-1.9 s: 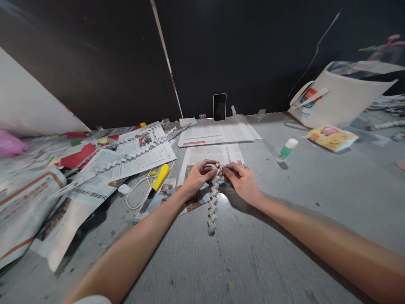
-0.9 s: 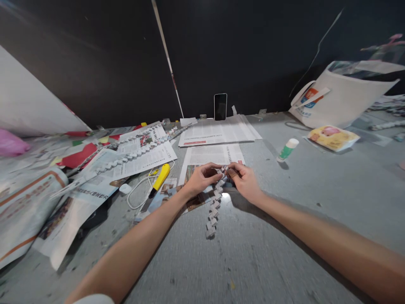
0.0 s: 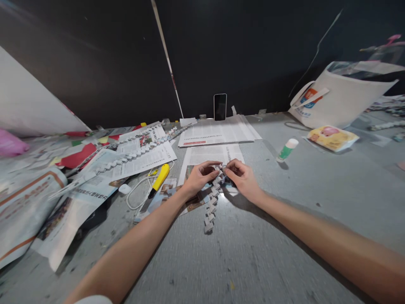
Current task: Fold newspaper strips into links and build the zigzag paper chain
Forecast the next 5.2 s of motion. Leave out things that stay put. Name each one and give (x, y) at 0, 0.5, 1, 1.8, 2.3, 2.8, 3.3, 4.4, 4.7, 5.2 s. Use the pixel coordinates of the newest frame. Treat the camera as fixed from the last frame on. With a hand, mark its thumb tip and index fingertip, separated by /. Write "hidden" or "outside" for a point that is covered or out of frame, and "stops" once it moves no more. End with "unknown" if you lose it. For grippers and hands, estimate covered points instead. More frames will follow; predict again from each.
newspaper strip: (199, 199) (199, 199) (199, 199) (199, 199) (199, 199) (199, 199) (199, 199) (199, 199) (202, 192) (207, 181)
left hand: (221, 171)/(222, 165) (222, 172)/(222, 166) (221, 172)/(222, 166) (219, 169)/(219, 162) (221, 171)/(221, 164) (222, 172)/(222, 167) (223, 173)/(221, 166) (196, 160)/(199, 159) (204, 170)/(207, 169) (225, 204)/(234, 201)
right hand: (224, 169)/(229, 174) (224, 169)/(228, 174) (222, 170)/(226, 175) (221, 169)/(224, 177) (222, 171)/(228, 180) (222, 171)/(227, 180) (222, 170)/(223, 177) (224, 168)/(223, 163) (211, 196)/(206, 190) (216, 197)/(206, 194)

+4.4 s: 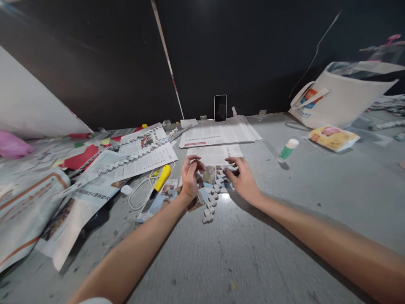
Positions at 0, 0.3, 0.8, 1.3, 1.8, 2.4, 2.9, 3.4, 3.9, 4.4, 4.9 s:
newspaper strip: (199, 198) (202, 192) (207, 182) (212, 172) (222, 166) (219, 163) (224, 170) (221, 166) stops
left hand: (196, 161)/(200, 160) (204, 170)/(208, 170) (226, 204)/(235, 201) (201, 170)/(204, 164) (209, 162)/(206, 158) (211, 163)/(207, 159) (205, 167)/(210, 169) (215, 166)/(210, 159) (217, 168)/(215, 162) stops
right hand: (224, 168)/(224, 164) (211, 196)/(207, 190) (217, 198)/(207, 194) (224, 167)/(228, 168) (235, 160)/(239, 152) (229, 161)/(227, 164) (234, 165)/(236, 166) (235, 157)/(229, 168) (231, 158)/(230, 176) (240, 155)/(230, 172) (233, 158)/(232, 173)

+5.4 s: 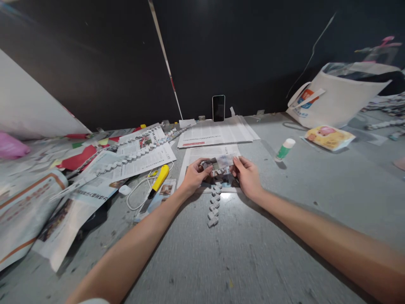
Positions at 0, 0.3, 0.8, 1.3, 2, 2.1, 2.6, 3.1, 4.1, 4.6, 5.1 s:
newspaper strip: (220, 163) (221, 163) (221, 167) (223, 168) (220, 169) (220, 169) (221, 169) (221, 169) (221, 171) (222, 167) (220, 163)
left hand: (215, 166)/(212, 162) (216, 168)/(212, 162) (210, 171)/(213, 168) (222, 173)/(218, 181) (221, 172)/(217, 181) (221, 173)/(219, 181) (220, 171)/(218, 183) (222, 174)/(218, 183) (221, 173)/(217, 186) (217, 168)/(216, 180) (212, 165)/(212, 163)
right hand: (234, 157)/(232, 168) (230, 160)/(232, 171) (234, 164)/(234, 162) (226, 167)/(224, 164) (223, 165)/(226, 179) (224, 164)/(227, 179) (223, 165)/(224, 178) (225, 163)/(217, 171) (222, 165)/(227, 177) (233, 158)/(229, 164) (232, 159)/(230, 160)

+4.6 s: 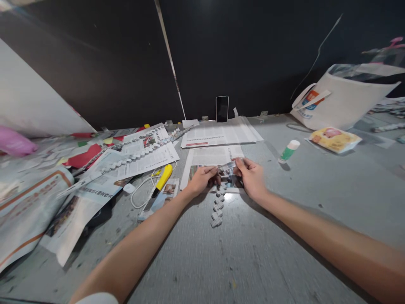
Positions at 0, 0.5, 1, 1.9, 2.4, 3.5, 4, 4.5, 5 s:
left hand: (221, 168)/(219, 180) (216, 165)/(216, 163) (219, 169)/(218, 173) (225, 173)/(224, 178) (225, 173)/(221, 183) (225, 173)/(222, 184) (221, 168)/(222, 182) (223, 169)/(218, 182) (226, 172)/(221, 183)
right hand: (237, 158)/(233, 164) (236, 159)/(233, 160) (236, 165)/(235, 166) (228, 164)/(223, 174) (226, 166)/(220, 173) (228, 164)/(227, 174) (235, 159)/(228, 163) stops

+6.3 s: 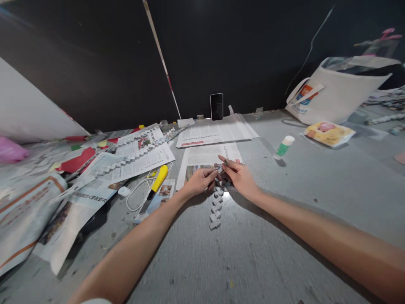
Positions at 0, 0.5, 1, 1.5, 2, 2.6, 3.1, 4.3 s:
newspaper strip: (220, 169) (220, 171) (216, 169) (217, 170) (216, 170) (214, 176) (214, 176) (216, 169)
left hand: (220, 171)/(218, 182) (221, 172)/(217, 183) (215, 164)/(211, 179) (216, 166)/(215, 176) (217, 167)/(214, 174) (219, 172)/(215, 179) (215, 166)/(211, 176) (220, 169)/(214, 175)
right hand: (222, 165)/(216, 161) (225, 170)/(213, 165) (221, 167)/(215, 169) (221, 168)/(214, 166) (220, 168)/(225, 179) (214, 178)/(218, 188) (214, 176)/(221, 187) (220, 167)/(219, 169)

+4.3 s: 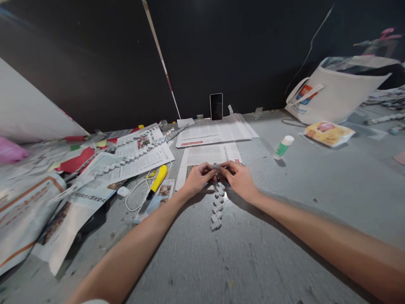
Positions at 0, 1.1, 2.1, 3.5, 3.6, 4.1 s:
right hand: (219, 167)/(218, 169) (217, 172)/(216, 172) (217, 173)/(217, 177) (220, 167)/(218, 171) (221, 166)/(219, 171) (224, 168)/(216, 159)

